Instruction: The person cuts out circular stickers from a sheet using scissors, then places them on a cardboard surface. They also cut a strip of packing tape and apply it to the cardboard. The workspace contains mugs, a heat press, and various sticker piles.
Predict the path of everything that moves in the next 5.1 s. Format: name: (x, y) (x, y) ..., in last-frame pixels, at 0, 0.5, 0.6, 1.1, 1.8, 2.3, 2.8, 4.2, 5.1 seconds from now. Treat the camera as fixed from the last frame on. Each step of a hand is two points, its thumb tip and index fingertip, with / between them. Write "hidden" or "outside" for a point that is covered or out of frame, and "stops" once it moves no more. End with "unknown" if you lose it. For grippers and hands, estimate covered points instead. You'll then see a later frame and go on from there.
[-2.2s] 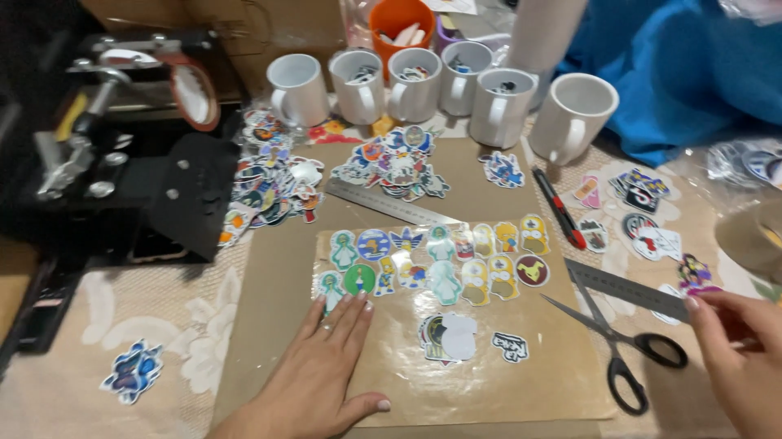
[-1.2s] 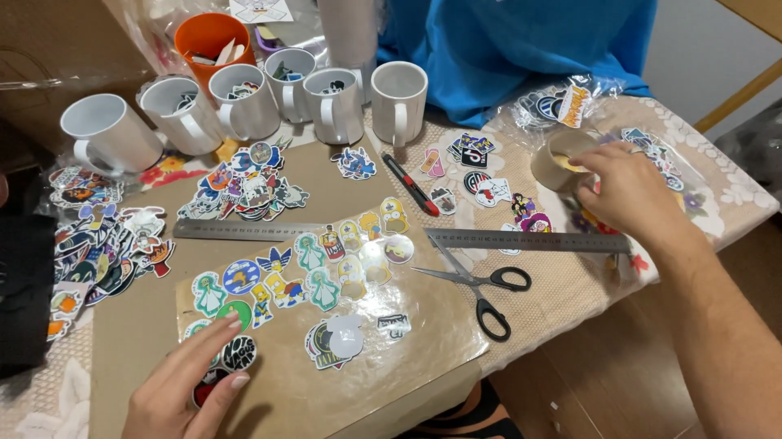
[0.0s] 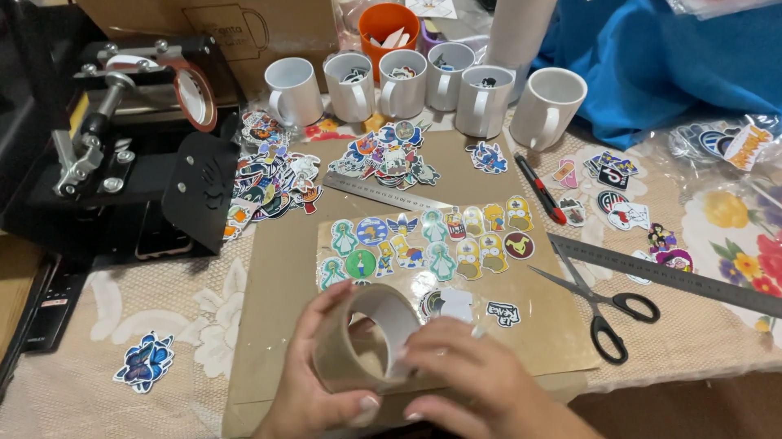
roll of packing tape: (367, 338) (279, 319) (276, 319) (273, 320) (429, 326) (431, 325) (466, 300) (476, 293) (471, 283)
white face-down sticker: (456, 305) (458, 309) (459, 307) (379, 340) hidden hidden hidden hidden hidden
left hand: (363, 397)/(344, 281) (266, 355)/(258, 284) (263, 356)/(254, 285) (263, 359)/(252, 284) (457, 374)/(427, 310) (461, 373)/(430, 310) (427, 326)/(425, 314) (429, 323)/(432, 323) (434, 321)/(437, 299)
right hand: (420, 393)/(417, 351) (465, 335)/(462, 285) (465, 333)/(464, 285) (392, 366)/(384, 323) (443, 382)/(457, 336) (458, 376)/(463, 342) (465, 353)/(489, 333) (476, 354)/(485, 336) (465, 344)/(487, 328)

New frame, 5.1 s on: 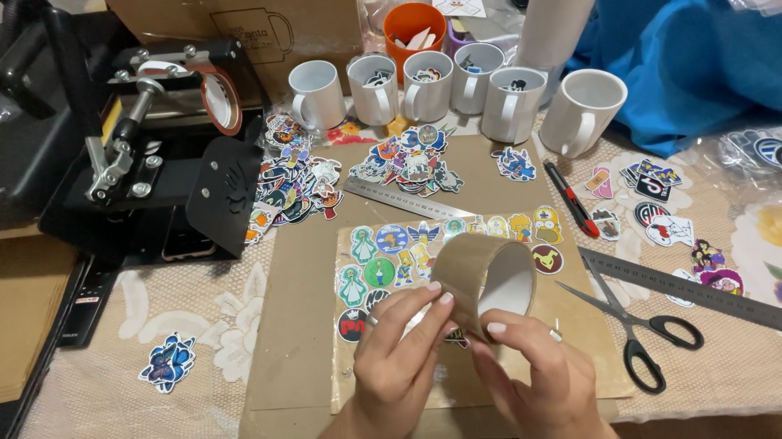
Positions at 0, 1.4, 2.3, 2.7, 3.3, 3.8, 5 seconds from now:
roll of packing tape: (484, 284) (465, 295) (419, 329) (416, 325) (411, 327) (393, 326) (390, 327)
black-handled scissors: (624, 317) (624, 317) (606, 314) (622, 324) (620, 331) (565, 285) (482, 285)
left hand: (445, 322)/(447, 300) (457, 292)/(459, 287) (405, 279)/(451, 224) (429, 279)/(412, 293) (416, 267)/(408, 276) (401, 267)/(396, 272) (400, 265)/(391, 273)
right hand: (477, 346)/(500, 331) (441, 307)/(471, 316) (633, 361)/(619, 305) (641, 358)/(634, 317) (599, 360)/(616, 321) (548, 334)/(558, 294) (493, 342)/(501, 301)

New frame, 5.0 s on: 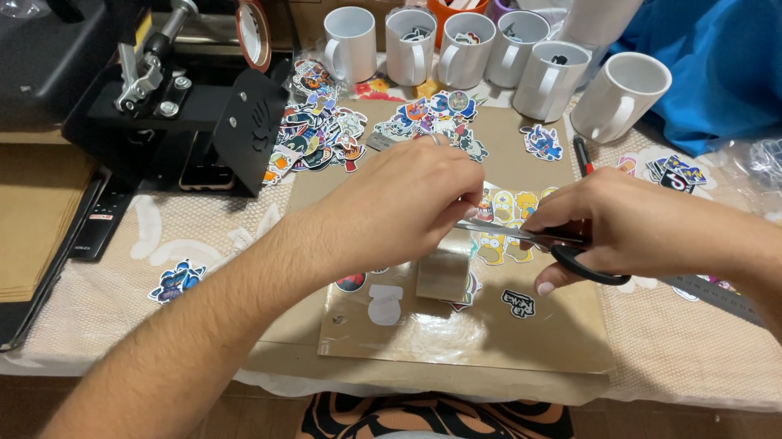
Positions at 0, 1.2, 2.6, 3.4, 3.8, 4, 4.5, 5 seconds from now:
black-handled scissors: (535, 237) (538, 213) (521, 231) (510, 217) (535, 233) (516, 230) (508, 232) (504, 231)
left hand: (463, 202)/(453, 209) (458, 225)/(493, 130) (457, 211)/(491, 119) (440, 218)/(496, 120) (448, 209)/(485, 107) (448, 212)/(486, 110) (447, 213)/(485, 113) (446, 210)/(459, 92)
right hand: (537, 294)/(548, 257) (557, 225)/(556, 209) (524, 283)/(559, 246) (535, 230)/(541, 219) (547, 280)/(549, 241) (522, 277)/(534, 246) (512, 278)/(537, 248) (516, 273)/(534, 245)

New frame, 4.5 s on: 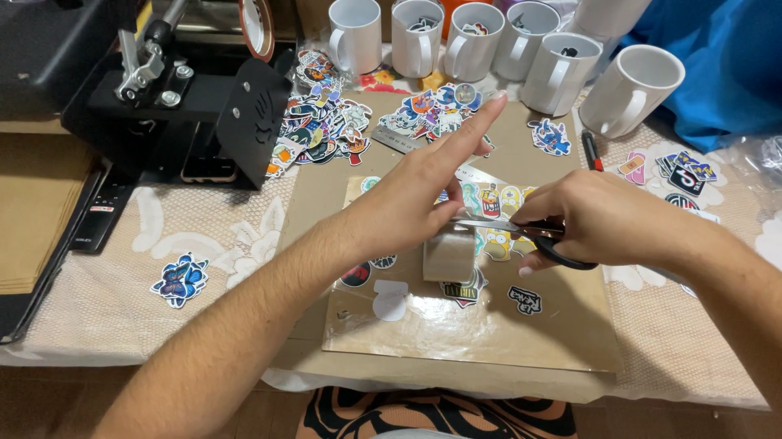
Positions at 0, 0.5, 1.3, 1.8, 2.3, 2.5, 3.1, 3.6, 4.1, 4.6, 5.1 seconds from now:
roll of packing tape: (450, 250) (446, 251) (445, 240) (464, 241) (475, 239) (477, 239) (478, 240) (480, 241) (475, 253) (774, 275) outside
black-handled scissors: (518, 227) (513, 226) (635, 237) (669, 281) stops
clear tape strip: hidden hidden hidden hidden hidden hidden hidden hidden hidden (507, 282) (497, 298)
left hand: (456, 207)/(499, 105) (455, 204)/(472, 82) (442, 211)/(461, 113) (452, 215)/(461, 119) (466, 225)/(463, 127) (467, 226)/(464, 127) (470, 228)/(462, 130) (470, 228)/(466, 131) (484, 238)/(451, 129) (482, 280)/(399, 137) (473, 346)/(351, 209)
right hand: (520, 274)/(547, 243) (524, 269)/(543, 241) (619, 263)/(637, 234) (527, 242)/(529, 237) (492, 235)/(500, 226) (494, 234)/(500, 226) (494, 238)/(500, 223) (497, 231)/(494, 225) (474, 284)/(471, 284) (731, 297)/(738, 289) (501, 303)/(492, 251)

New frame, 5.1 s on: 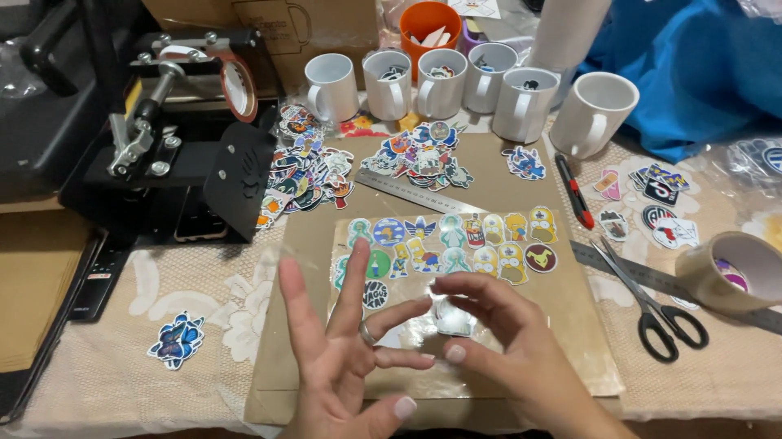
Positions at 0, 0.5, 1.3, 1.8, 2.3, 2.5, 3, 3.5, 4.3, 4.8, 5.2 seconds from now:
clear tape strip: (437, 341) (294, 319) (215, 210) (203, 187) stops
clear tape strip: hidden hidden hidden hidden (224, 334) (198, 222) (217, 179) (212, 155) stops
clear tape strip: (299, 259) outside outside (48, 389) (132, 359) outside (1, 412) (281, 341) (466, 285) (496, 300) (489, 313)
left hand: (410, 395)/(285, 269) (277, 371)/outside (209, 399)/outside outside/(82, 401) (191, 404)/(225, 336) (168, 414)/(3, 405) (182, 428)/(24, 415) outside/(282, 349) (434, 354)/(426, 276) (481, 316)/(475, 314) (482, 315)/(474, 315)
right hand: (450, 343)/(443, 289) (321, 315)/(325, 276) (236, 199)/(264, 195) (235, 283)/(234, 280) (255, 308)/(272, 314) (255, 216)/(275, 225) (251, 172)/(279, 176) (284, 152)/(304, 168) (506, 312)/(504, 320) (546, 310)/(534, 297) (568, 308)/(575, 291)

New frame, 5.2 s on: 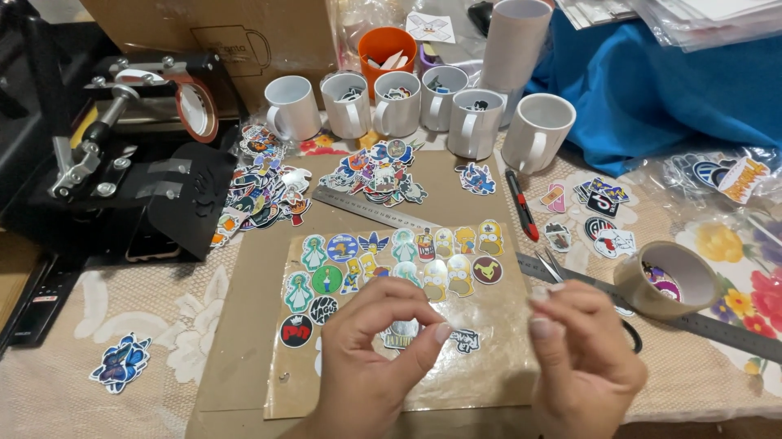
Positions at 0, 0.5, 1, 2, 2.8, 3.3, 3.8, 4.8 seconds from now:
black-handled scissors: (568, 287) (568, 287) (568, 287) (568, 287) (568, 287) (568, 287) (568, 287) (625, 309)
clear tape strip: (455, 323) (483, 375) (482, 373) (472, 378) (471, 376) (477, 383) (480, 389) (464, 346)
left hand: (448, 326)/(440, 325) (462, 389)/(457, 381) (455, 400)/(448, 397) (449, 399)/(445, 404) (448, 399)/(445, 404) (449, 404)/(448, 400) (453, 404)/(449, 401) (454, 351)/(458, 349)
right hand: (534, 318)/(540, 300) (541, 377)/(532, 367) (517, 348)/(525, 363) (529, 349)/(511, 361) (547, 351)/(511, 361) (555, 389)/(527, 391) (520, 368)/(512, 381) (630, 363)/(633, 312)

